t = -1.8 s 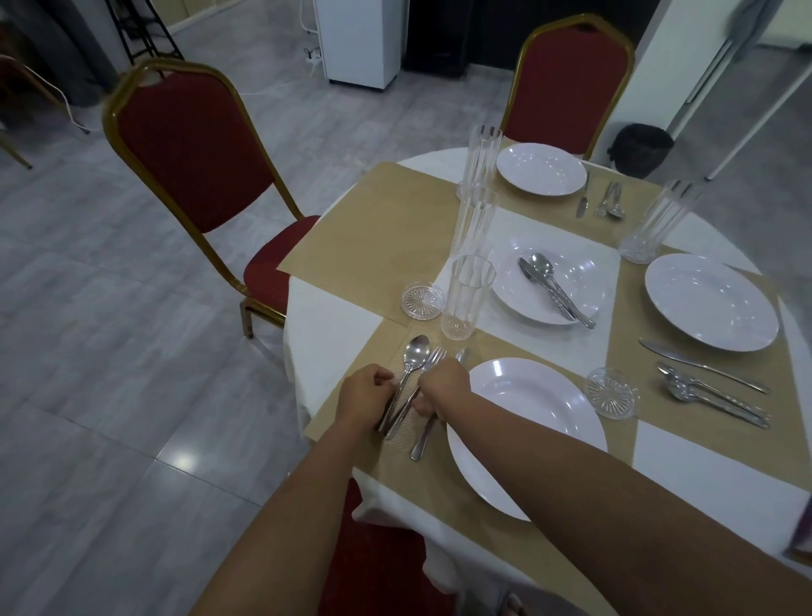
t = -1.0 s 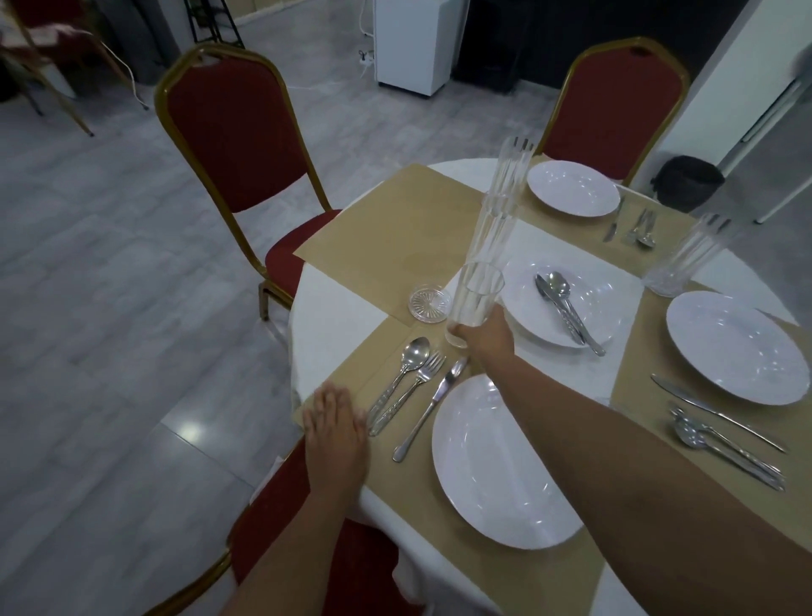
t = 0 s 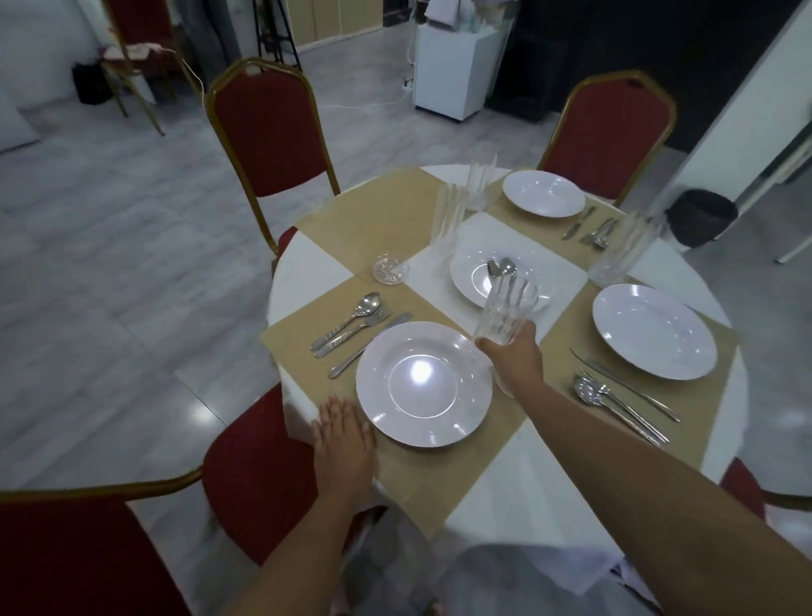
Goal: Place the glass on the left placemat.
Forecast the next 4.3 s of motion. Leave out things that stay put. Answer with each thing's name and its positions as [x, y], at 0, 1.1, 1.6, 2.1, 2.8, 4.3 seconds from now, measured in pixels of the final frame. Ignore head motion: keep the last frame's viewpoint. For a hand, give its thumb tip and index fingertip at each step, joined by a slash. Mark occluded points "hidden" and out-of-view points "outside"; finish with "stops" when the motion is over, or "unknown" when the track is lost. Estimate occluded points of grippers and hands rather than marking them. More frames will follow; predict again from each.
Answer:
tall clear ribbed glass: [506, 311] [539, 354] [538, 352] [537, 352] [530, 355] [530, 355]
left hand: [360, 420]/[342, 396] [368, 429]/[343, 403] [369, 428]/[344, 403] [369, 430]/[344, 405] [358, 456]/[336, 428] outside
right hand: [477, 338]/[509, 327] [511, 374]/[546, 364] [514, 383]/[548, 369] [511, 381]/[551, 368] [523, 430]/[530, 410] outside

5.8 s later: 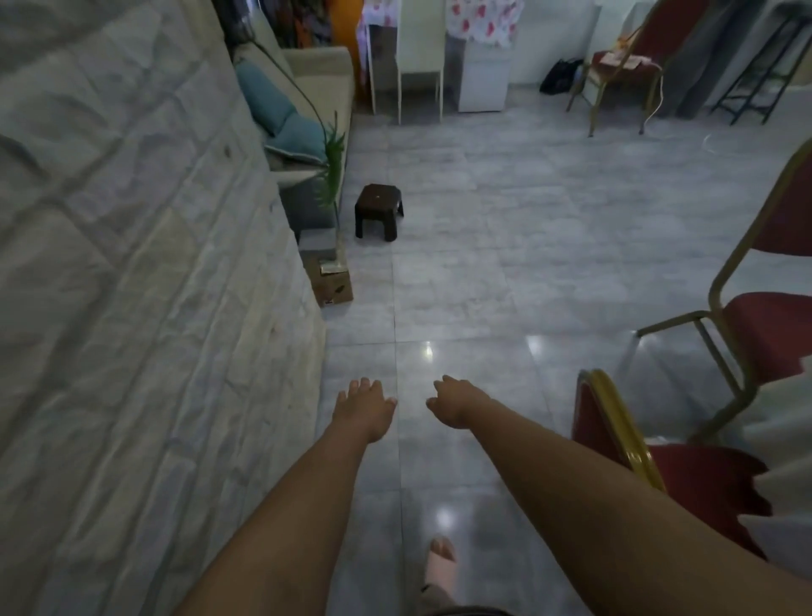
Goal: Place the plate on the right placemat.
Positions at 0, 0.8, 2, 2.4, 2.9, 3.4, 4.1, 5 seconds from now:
left hand: [392, 395]/[374, 377] [436, 243]/[428, 237] [645, 173]/[644, 173] [706, 172]/[708, 176] outside outside outside outside
right hand: [429, 397]/[439, 385] [468, 253]/[480, 257] [667, 198]/[672, 212] [717, 196]/[722, 208] outside outside outside outside

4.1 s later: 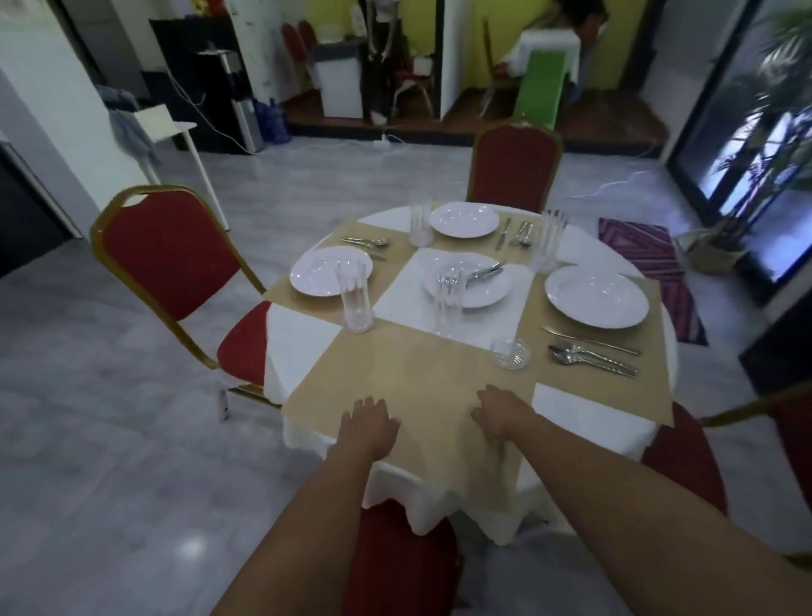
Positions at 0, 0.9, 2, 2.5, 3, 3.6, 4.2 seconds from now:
white round plate: [466, 279] [466, 279] [456, 275] [457, 263] [455, 225] [451, 288] [451, 391]
silver table knife: [472, 278] [472, 278] [464, 280] [466, 269] [467, 234] [463, 299] [460, 405]
silver fork: hidden hidden [466, 277] [467, 268] [467, 232] [465, 299] [457, 403]
silver spoon: [467, 276] [467, 276] [464, 274] [464, 264] [466, 226] [468, 289] [464, 392]
left hand: [395, 417]/[380, 404] [422, 299]/[413, 296] [422, 287]/[417, 282] [425, 278]/[420, 271] [422, 239]/[413, 232] [402, 307]/[399, 290] [397, 396]/[395, 381]
right hand: [474, 408]/[481, 401] [506, 289]/[512, 294] [493, 270]/[505, 262] [484, 263]/[495, 261] [487, 221]/[496, 222] [510, 284]/[515, 291] [501, 404]/[521, 406]

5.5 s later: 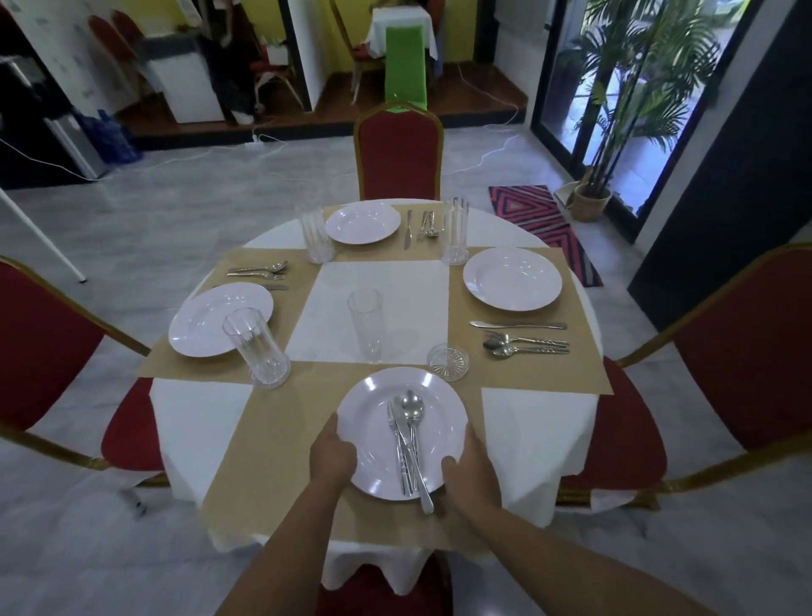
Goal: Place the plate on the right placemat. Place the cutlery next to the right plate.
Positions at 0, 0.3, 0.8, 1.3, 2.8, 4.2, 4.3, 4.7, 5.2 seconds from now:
silver table knife: [411, 455] [410, 457] [409, 458] [409, 460] [388, 463] [424, 439] [429, 440] [443, 436] [445, 432]
left hand: [343, 444]/[335, 413] [340, 455]/[335, 414] [342, 451]/[337, 412] [338, 460]/[334, 416] [382, 461]/[376, 465] [413, 445]/[406, 438] [406, 440]/[398, 431] [407, 444]/[385, 441] [400, 456]/[403, 464]
right hand: [450, 458]/[469, 422] [452, 461]/[467, 425] [448, 464]/[468, 424] [448, 465]/[463, 427] [425, 441]/[432, 451] [425, 427]/[426, 430] [432, 424]/[429, 425] [443, 420]/[442, 421] [441, 431]/[440, 418]

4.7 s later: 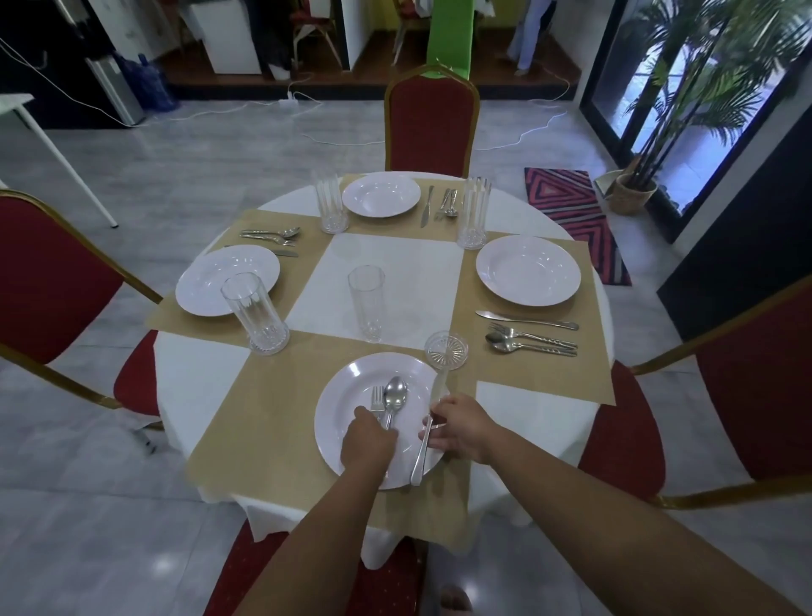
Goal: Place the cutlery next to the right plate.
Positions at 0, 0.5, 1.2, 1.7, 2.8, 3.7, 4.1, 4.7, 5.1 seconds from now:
silver table knife: [429, 425] [432, 422] [433, 417] [431, 418] [350, 424] [276, 429] [276, 430] [292, 414] [299, 412]
silver fork: [378, 419] [377, 441] [386, 438] [379, 432] [299, 434] [227, 442] [235, 438] stops
silver spoon: [390, 417] [387, 429] [392, 424] [384, 428] [294, 422] [222, 433] [227, 428] stops
left hand: [392, 428]/[371, 423] [383, 440]/[384, 448] [386, 444]/[383, 435] [381, 433]/[381, 419] [300, 447]/[301, 437] [230, 460]/[234, 450] [238, 442]/[239, 435] [246, 441]/[244, 436] [246, 442]/[242, 436]
right hand: [430, 409]/[430, 410] [427, 420]/[429, 407] [430, 418]/[429, 406] [428, 419]/[425, 409] [351, 420]/[349, 422] [285, 424]/[287, 412] [288, 423]/[285, 415] [296, 429]/[303, 415] [298, 433]/[309, 419]

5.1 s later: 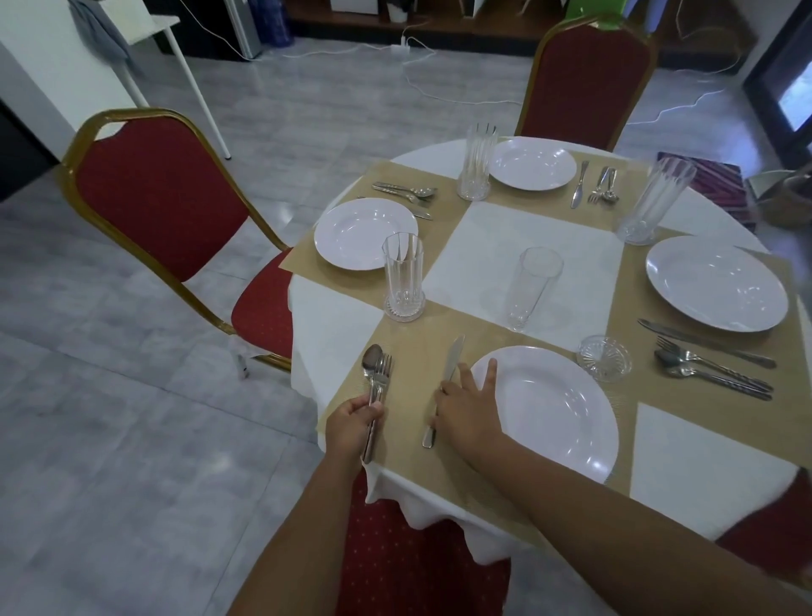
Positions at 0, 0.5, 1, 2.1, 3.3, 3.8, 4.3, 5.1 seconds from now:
silver fork: [377, 405] [377, 405] [377, 406] [415, 368] [419, 379] stops
silver spoon: [370, 391] [371, 393] [373, 393] [386, 367] [401, 363] [404, 365] stops
left hand: [382, 409]/[376, 401] [382, 408]/[374, 401] [380, 407]/[375, 402] [388, 376]/[390, 373] [395, 368]/[404, 360] [398, 372]/[404, 361] [400, 370]/[403, 366] [403, 371]/[403, 370]
right hand: [436, 413]/[444, 399] [438, 413]/[445, 401] [437, 400]/[442, 396] [423, 359]/[414, 362] [430, 365]/[433, 362] [434, 368]/[437, 363] [434, 368]/[441, 360] [429, 368]/[435, 364]

